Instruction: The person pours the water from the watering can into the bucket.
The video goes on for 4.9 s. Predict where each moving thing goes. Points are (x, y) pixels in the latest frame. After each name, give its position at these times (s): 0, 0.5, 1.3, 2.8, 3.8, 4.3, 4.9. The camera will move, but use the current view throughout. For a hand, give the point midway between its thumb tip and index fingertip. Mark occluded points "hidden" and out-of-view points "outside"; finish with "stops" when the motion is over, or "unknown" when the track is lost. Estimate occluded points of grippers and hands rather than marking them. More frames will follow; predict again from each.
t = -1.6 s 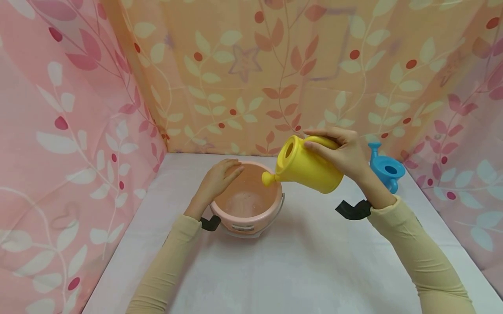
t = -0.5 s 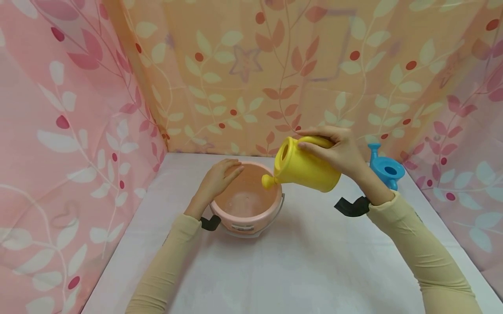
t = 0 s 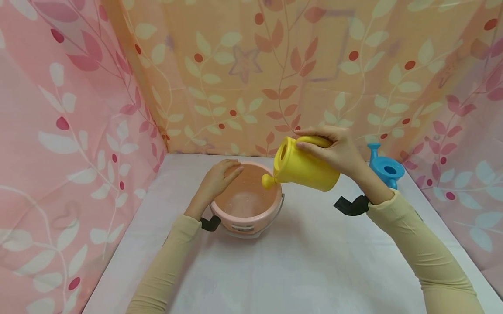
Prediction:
yellow watering can: (307, 164) (306, 163) (306, 161) (324, 173) (324, 184) (323, 190) (322, 194)
right hand: (300, 140) (298, 139) (299, 138) (328, 147) (338, 161) (342, 170) (341, 181)

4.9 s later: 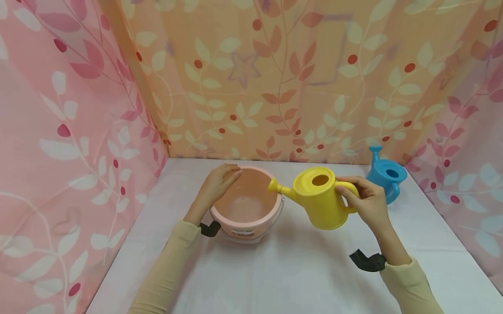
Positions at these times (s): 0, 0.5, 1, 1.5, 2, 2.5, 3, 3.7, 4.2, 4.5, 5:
yellow watering can: (321, 198) (321, 199) (330, 192) (333, 190) (337, 187) (341, 182) (343, 178) (347, 176) stops
right hand: (340, 184) (343, 188) (354, 189) (356, 189) (357, 188) (361, 186) stops

